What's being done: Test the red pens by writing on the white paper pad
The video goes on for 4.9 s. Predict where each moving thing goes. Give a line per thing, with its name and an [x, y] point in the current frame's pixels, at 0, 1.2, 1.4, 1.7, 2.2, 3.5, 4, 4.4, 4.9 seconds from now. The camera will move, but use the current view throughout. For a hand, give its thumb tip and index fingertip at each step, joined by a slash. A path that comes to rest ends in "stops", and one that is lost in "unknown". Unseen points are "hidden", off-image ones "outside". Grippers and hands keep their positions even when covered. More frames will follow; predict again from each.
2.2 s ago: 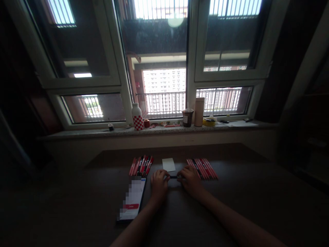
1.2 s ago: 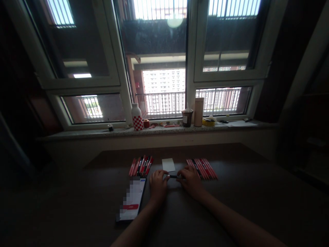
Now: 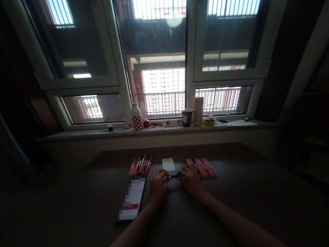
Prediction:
black pen: [175, 176] [176, 177] [176, 177] [175, 176] [177, 175] [187, 175] stops
left hand: [168, 178]/[170, 177] [166, 180]/[170, 180] [166, 180]/[169, 180] [168, 177]/[170, 173] [167, 177]/[169, 176] [167, 174]/[168, 173] [167, 174]/[168, 173] [168, 176]/[168, 170] [170, 178]/[169, 174]
right hand: [178, 177]/[177, 176] [178, 179]/[176, 178] [178, 178]/[175, 177] [178, 177]/[176, 175] [178, 174]/[180, 173] [197, 160]/[192, 169] stops

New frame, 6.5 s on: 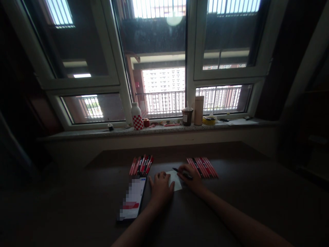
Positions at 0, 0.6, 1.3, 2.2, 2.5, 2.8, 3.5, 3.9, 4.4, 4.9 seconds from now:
black pen: [182, 174] [184, 169] stops

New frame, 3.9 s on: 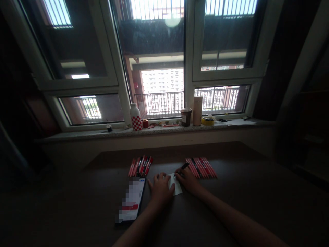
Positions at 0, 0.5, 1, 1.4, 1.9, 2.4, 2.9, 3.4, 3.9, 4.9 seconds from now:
black pen: [182, 169] [183, 168] [184, 168] [185, 167] [187, 166] [184, 168] [183, 169] [183, 168] [178, 166] [173, 175]
white paper pad: [174, 184] [174, 184] [174, 184] [174, 184] [174, 181] [172, 177] stops
left hand: [173, 184]/[172, 178] [173, 184]/[171, 179] [173, 184]/[171, 178] [173, 184]/[171, 178] [171, 182]/[169, 172] [170, 184]/[170, 175] [169, 182]/[169, 175] [170, 182]/[169, 175] [168, 178]/[166, 169] [164, 175]/[167, 173]
right hand: [177, 174]/[175, 174] [178, 173]/[176, 174] [179, 172]/[177, 173] [179, 172]/[179, 173] [182, 166]/[181, 171] [180, 170]/[190, 154] [180, 171]/[189, 155] [180, 170]/[185, 157] [181, 170]/[177, 165] [181, 177]/[176, 173]

